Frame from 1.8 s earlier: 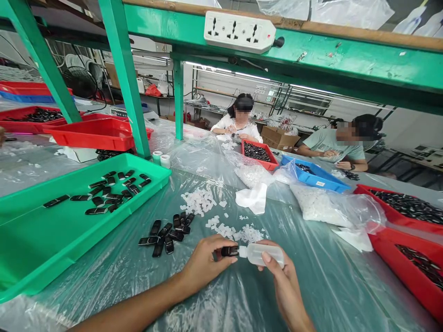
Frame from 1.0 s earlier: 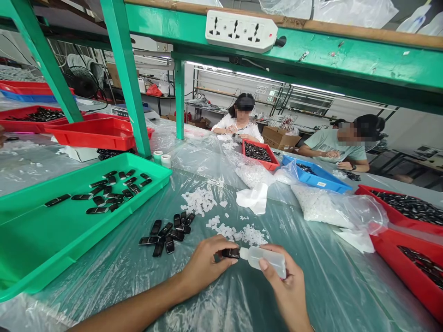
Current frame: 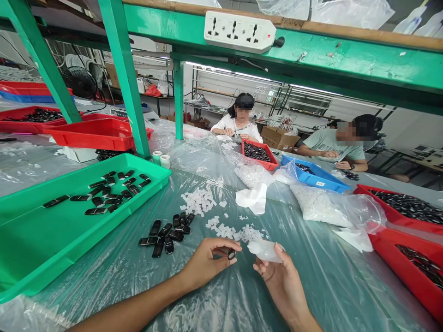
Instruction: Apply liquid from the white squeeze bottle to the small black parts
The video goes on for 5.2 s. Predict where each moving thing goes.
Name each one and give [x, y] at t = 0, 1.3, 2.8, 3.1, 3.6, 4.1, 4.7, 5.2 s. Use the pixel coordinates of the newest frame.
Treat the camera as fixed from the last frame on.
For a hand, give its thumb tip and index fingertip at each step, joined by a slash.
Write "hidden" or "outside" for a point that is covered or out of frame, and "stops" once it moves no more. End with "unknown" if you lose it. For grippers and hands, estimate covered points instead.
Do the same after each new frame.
white squeeze bottle: [265, 251] [264, 259] [276, 239] [262, 256] [258, 260] [258, 259] [279, 238] [288, 244]
small black plastic part: [230, 254] [231, 257] [228, 255] [228, 247] [227, 248] [227, 249] [225, 239] [230, 246]
left hand: [239, 258]/[244, 251] [241, 261]/[248, 260] [238, 262]/[244, 250] [235, 253]/[239, 244] [232, 252]/[239, 242] [232, 253]/[240, 242] [232, 244]/[234, 242] [237, 252]/[239, 251]
right hand: [275, 244]/[265, 247] [263, 256]/[260, 250] [274, 241]/[272, 230] [263, 256]/[257, 244] [256, 262]/[253, 253] [255, 259]/[252, 251] [275, 240]/[277, 229] [285, 239]/[298, 229]

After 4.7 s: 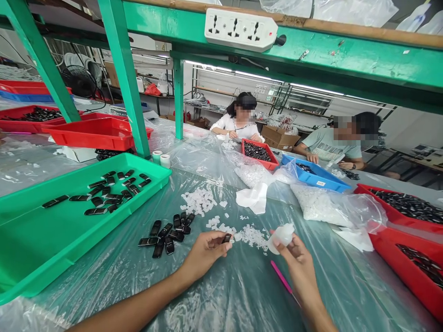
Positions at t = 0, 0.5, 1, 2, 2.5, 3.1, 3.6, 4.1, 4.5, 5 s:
white squeeze bottle: [281, 238] [290, 245] stops
small black plastic part: [226, 239] [231, 246] [226, 236] [233, 256] [235, 250] [233, 252] [235, 252] [235, 258] stops
left hand: [233, 244]/[236, 242] [238, 253]/[240, 252] [233, 240]/[235, 240] [242, 261]/[240, 276] [241, 255]/[241, 270] [238, 244]/[241, 263] [234, 238]/[245, 257] [245, 262]/[253, 260] [243, 258]/[245, 270] [244, 257]/[245, 271]
right hand: [276, 240]/[278, 229] [286, 239]/[299, 229] [242, 250]/[231, 238] [245, 258]/[240, 249] [245, 259]/[238, 242] [264, 248]/[260, 249] [260, 246]/[260, 252] [251, 257]/[251, 260] [249, 259]/[247, 258] [247, 260]/[245, 255]

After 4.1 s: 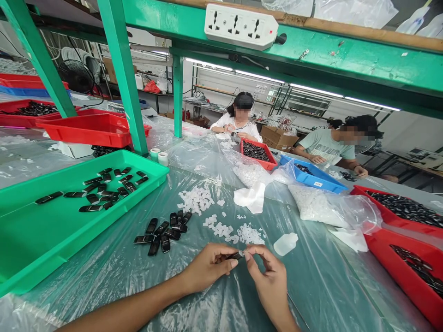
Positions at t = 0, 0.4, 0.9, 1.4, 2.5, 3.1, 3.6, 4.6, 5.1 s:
small black plastic part: [230, 256] [230, 256] [229, 255] [228, 251] [133, 183] hidden hidden hidden hidden
left hand: [240, 261]/[249, 258] [239, 257]/[240, 268] [239, 256]/[241, 270] [239, 256]/[243, 260] [145, 183]/[149, 175] outside/[149, 315] outside/[149, 320] outside/[150, 314] unknown
right hand: [247, 256]/[247, 259] [245, 257]/[242, 256] [243, 259]/[241, 254] [242, 252]/[240, 251] [250, 260]/[241, 262] [251, 272]/[237, 259] [248, 285]/[230, 274] unknown

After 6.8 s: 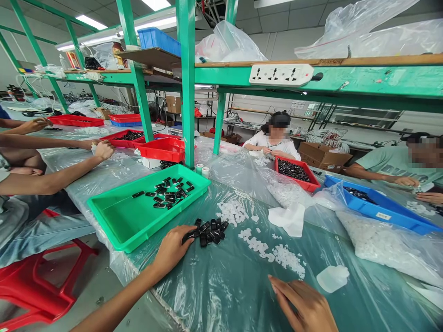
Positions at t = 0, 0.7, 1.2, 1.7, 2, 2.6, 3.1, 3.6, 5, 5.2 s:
small black plastic part: [192, 234] [263, 249] [282, 258] [280, 261] [279, 260] [248, 257] [202, 222] hidden [205, 226] [205, 226]
small black plastic part: [204, 240] [204, 240] [204, 240] [204, 240] [204, 240] [204, 240] [204, 240] [208, 243] [279, 261] [279, 262]
left hand: [193, 237]/[199, 228] [265, 256]/[272, 245] [286, 265]/[285, 256] [278, 256]/[287, 261] [277, 256]/[286, 261] [250, 263]/[257, 260] [207, 222]/[211, 217] [207, 246]/[213, 246] [277, 261]/[280, 247] [276, 261]/[280, 247]
right hand: [281, 291]/[268, 276] [289, 284]/[278, 272] [301, 276]/[291, 259] [293, 275]/[288, 255] [293, 275]/[286, 255] [292, 282]/[284, 264] [285, 284]/[275, 267] [285, 285]/[273, 269] [283, 270]/[282, 258] [289, 265]/[275, 265]

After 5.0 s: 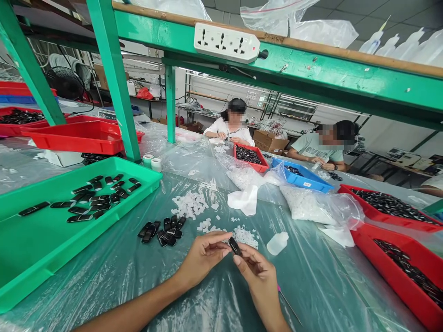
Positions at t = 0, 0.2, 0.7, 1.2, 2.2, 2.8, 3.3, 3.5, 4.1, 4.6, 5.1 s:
white squeeze bottle: [278, 243] [278, 243] [278, 243] [278, 243] [269, 235] [260, 246] [254, 253] [254, 258] [254, 259] stops
small black plastic part: [235, 247] [235, 249] [234, 253] [222, 259] [225, 259] [225, 256] [225, 258] [225, 258] [225, 259] [225, 259] [222, 261]
left hand: [231, 251]/[235, 235] [231, 251]/[235, 235] [229, 257]/[235, 232] [232, 264]/[237, 259] [233, 269]/[233, 260] [233, 265]/[231, 257] [233, 266]/[231, 260] [233, 267]/[231, 261] [233, 267]/[230, 260] [232, 266]/[235, 263] [231, 266]/[236, 262]
right hand: [238, 257]/[237, 244] [243, 250]/[231, 254] [240, 254]/[235, 253] [286, 237]/[294, 224] [268, 240]/[263, 229] [270, 240]/[259, 238] [257, 248]/[251, 246] [255, 256]/[251, 250] [254, 258]/[251, 252] [256, 257]/[252, 252] [253, 262]/[250, 255]

